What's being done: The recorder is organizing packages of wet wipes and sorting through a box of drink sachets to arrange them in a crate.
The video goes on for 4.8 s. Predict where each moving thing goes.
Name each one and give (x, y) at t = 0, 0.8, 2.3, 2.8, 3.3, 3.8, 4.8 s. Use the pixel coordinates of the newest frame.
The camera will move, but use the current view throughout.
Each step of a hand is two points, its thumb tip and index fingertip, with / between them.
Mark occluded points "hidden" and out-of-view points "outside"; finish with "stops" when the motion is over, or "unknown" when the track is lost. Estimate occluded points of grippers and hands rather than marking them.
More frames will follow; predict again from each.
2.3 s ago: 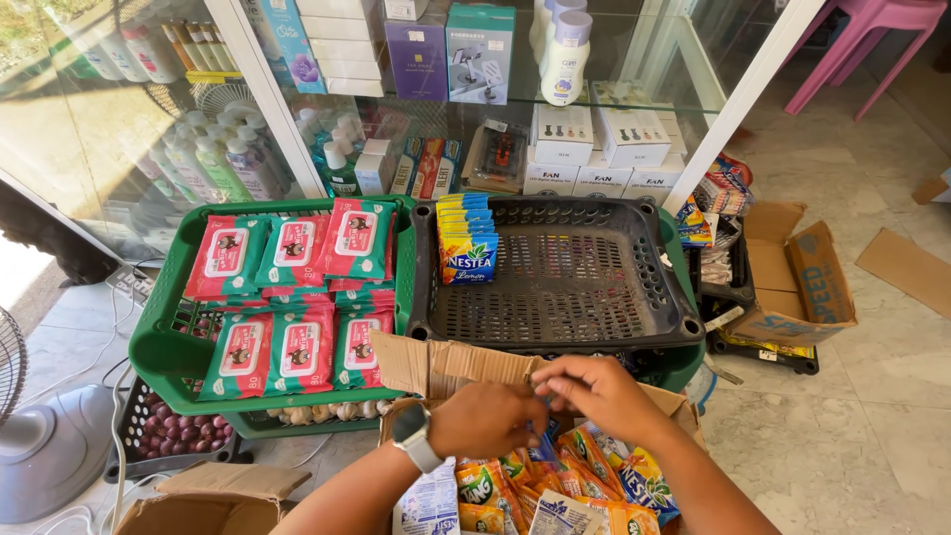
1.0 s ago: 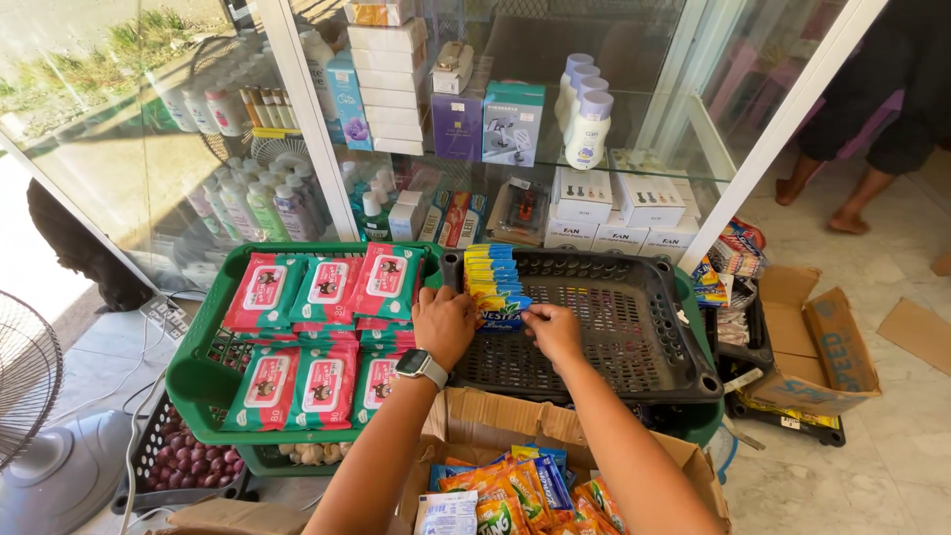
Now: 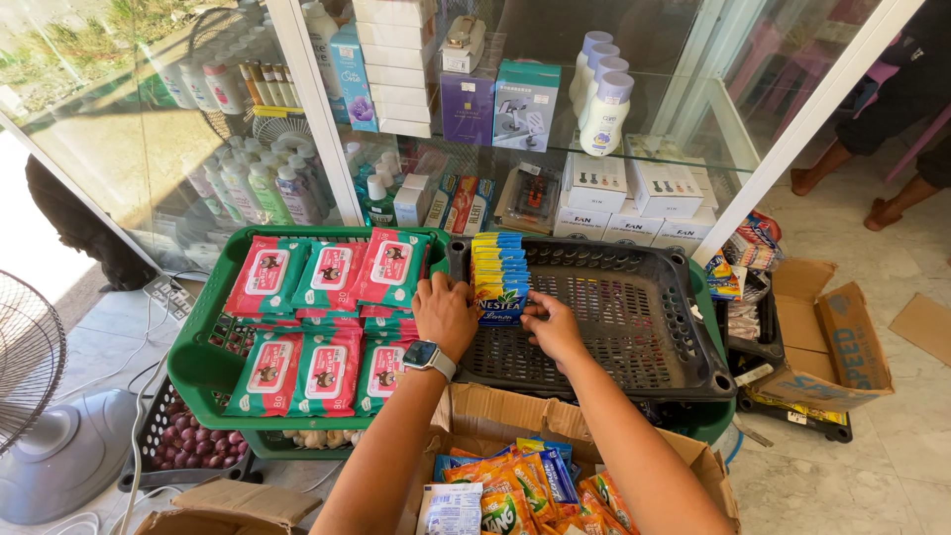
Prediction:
blue and yellow Nestea sachet: hidden hidden (557, 347) (515, 321) (503, 323) (501, 321) (497, 316)
left hand: (477, 308)/(468, 296) (540, 334)/(539, 326) (522, 348)/(519, 346) (493, 326)/(484, 315) (478, 327)/(474, 316) stops
right hand: (523, 319)/(527, 293) (587, 366)/(580, 349) (587, 384)/(577, 370) (539, 332)/(538, 326) (526, 326)/(529, 321) (526, 320)/(529, 316) (525, 323)/(527, 307)

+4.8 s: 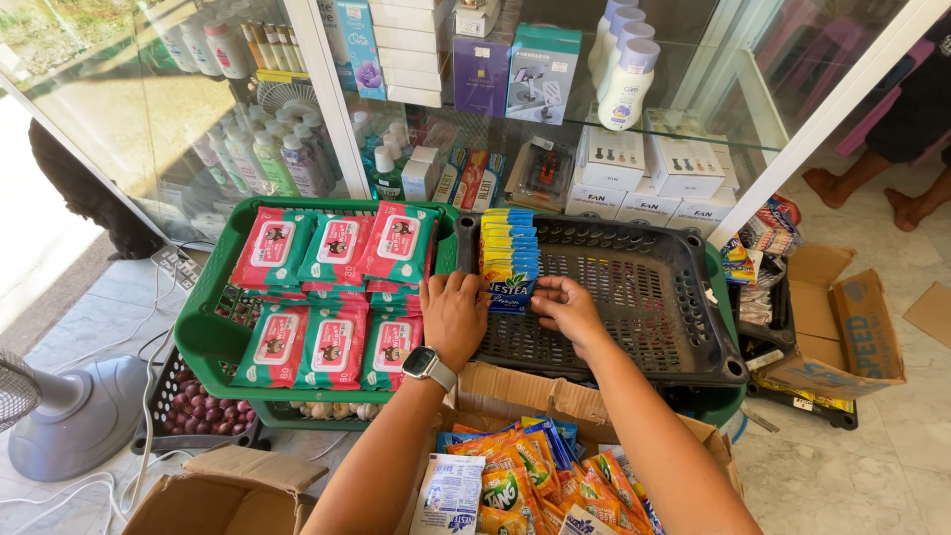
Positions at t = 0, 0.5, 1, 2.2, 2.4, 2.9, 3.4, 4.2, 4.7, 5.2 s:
blue and yellow Nestea sachet: hidden hidden hidden hidden hidden (621, 407) (560, 301) (509, 300) stops
left hand: (486, 299)/(482, 285) (475, 311)/(448, 267) (468, 308)/(449, 262) (561, 468)/(564, 468) (550, 456)/(544, 458) (569, 389)/(573, 383) (533, 305)/(524, 283) (485, 302)/(477, 289) (481, 298)/(473, 281) (480, 294)/(472, 272)
right hand: (536, 300)/(538, 284) (678, 292)/(694, 267) (708, 351)/(725, 327) (566, 451)/(572, 444) (567, 440)/(571, 431) (649, 381)/(636, 366) (583, 312)/(583, 298) (533, 300)/(534, 295) (527, 310)/(536, 278) (524, 313)/(536, 278)

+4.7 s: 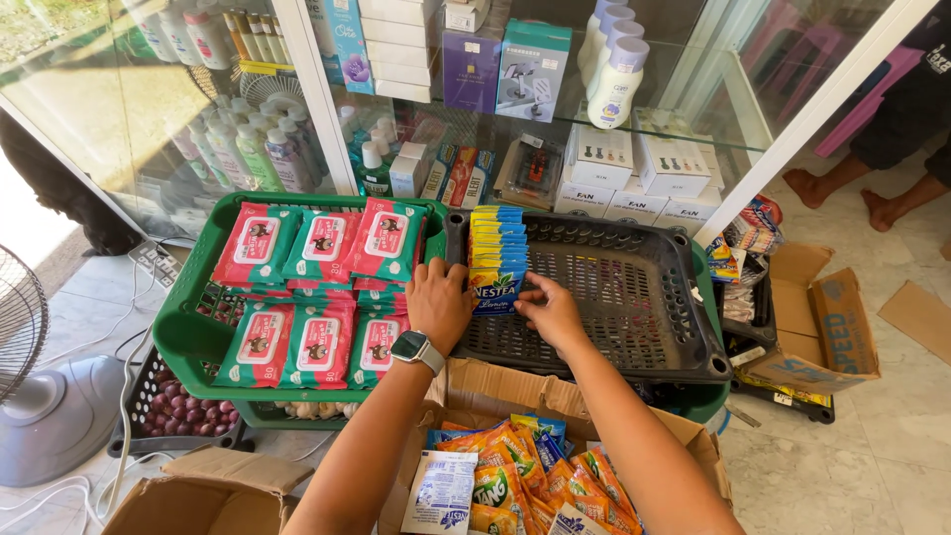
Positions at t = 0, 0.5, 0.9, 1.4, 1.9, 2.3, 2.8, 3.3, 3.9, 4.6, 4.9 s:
blue and yellow Nestea sachet: hidden hidden hidden hidden hidden (609, 414) (586, 332) (545, 301) (500, 296) stops
left hand: (473, 293)/(464, 276) (471, 288)/(463, 266) (472, 288)/(463, 265) (557, 491)/(566, 489) (542, 468)/(540, 461) (568, 399)/(570, 388) (565, 368)/(553, 334) (517, 318)/(506, 284) (475, 300)/(470, 293) (470, 301)/(465, 291) (472, 300)/(462, 279)
right hand: (517, 304)/(526, 274) (515, 307)/(526, 273) (547, 302)/(553, 266) (610, 370)/(608, 354) (600, 385)/(594, 374) (635, 368)/(630, 353) (611, 356)/(605, 350) (573, 300)/(570, 298) (522, 296)/(526, 289) stops

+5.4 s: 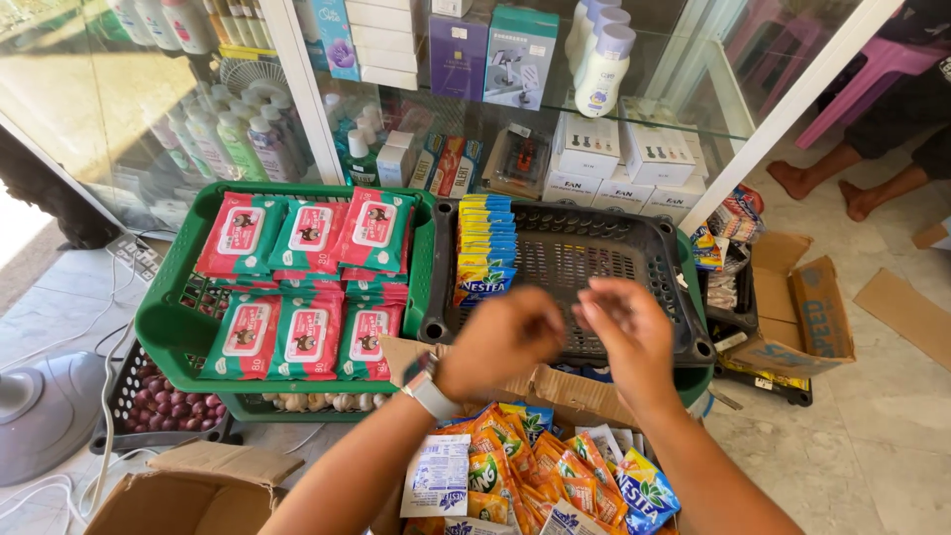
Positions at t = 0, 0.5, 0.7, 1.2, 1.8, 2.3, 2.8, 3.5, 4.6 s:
blue and yellow Nestea sachet: hidden hidden hidden hidden (546, 403) (520, 300) (492, 295) (487, 296) (483, 297)
left hand: (554, 341)/(553, 332) (564, 446)/(567, 441) (548, 443)/(550, 437) (549, 456)/(545, 450) (557, 368)/(555, 352) (493, 293)/(490, 281) (471, 291)/(462, 283) (461, 289)/(452, 285) (560, 373)/(557, 370)
right hand: (589, 310)/(594, 287) (600, 380)/(600, 369) (592, 383)/(589, 376) (579, 386)/(577, 379) (567, 393)/(565, 384) (544, 311)/(553, 303) (517, 297)/(520, 296) (517, 297)/(519, 281) (590, 345)/(586, 324)

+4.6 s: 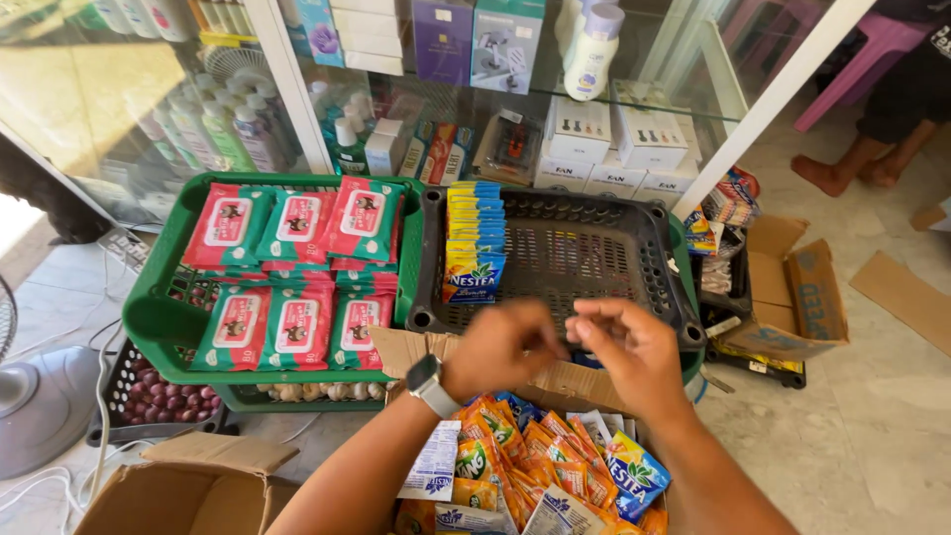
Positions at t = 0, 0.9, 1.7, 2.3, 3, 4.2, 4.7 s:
blue and yellow Nestea sachet: hidden hidden (555, 356) (495, 287) (482, 289) stops
left hand: (551, 358)/(548, 355) (519, 428)/(520, 414) (531, 355)/(521, 336) (480, 284)/(480, 271) (462, 276)/(461, 270) (618, 468)/(643, 466) (623, 474)/(631, 471)
right hand: (582, 329)/(577, 308) (538, 384)/(534, 373) (588, 350)/(587, 341) (521, 284)/(524, 282) (505, 292)/(511, 292) (611, 344)/(610, 331) (610, 351)/(608, 339)

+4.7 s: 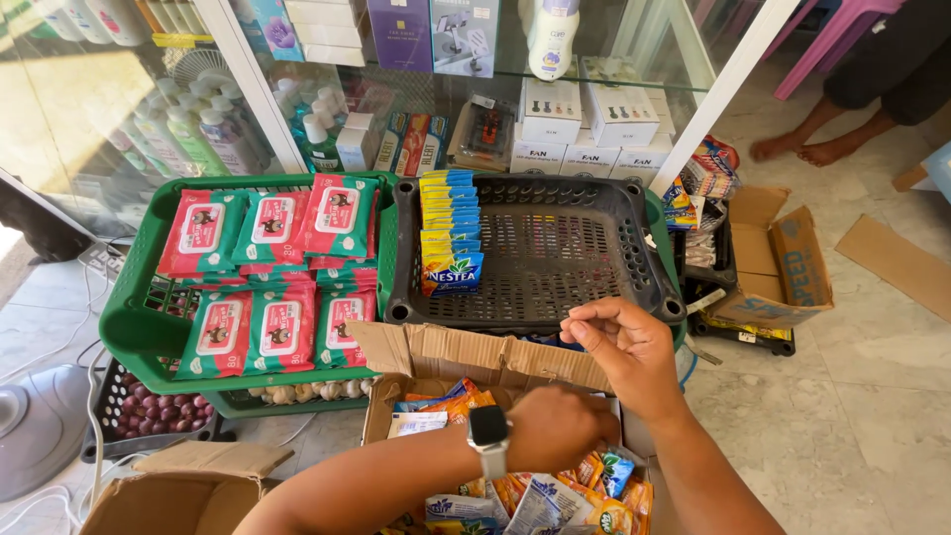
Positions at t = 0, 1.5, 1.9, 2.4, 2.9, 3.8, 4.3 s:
left hand: (601, 448)/(608, 445) (431, 277)/(429, 270) (429, 275)/(422, 268) (429, 273)/(416, 260) (430, 271)/(414, 253) (479, 410)/(479, 400) (468, 399)/(467, 396)
right hand: (579, 329)/(576, 317) (481, 284)/(487, 283) (480, 285)/(485, 282) (479, 283)/(483, 282) (479, 281)/(482, 281) (503, 353)/(504, 343) (497, 363)/(497, 356)

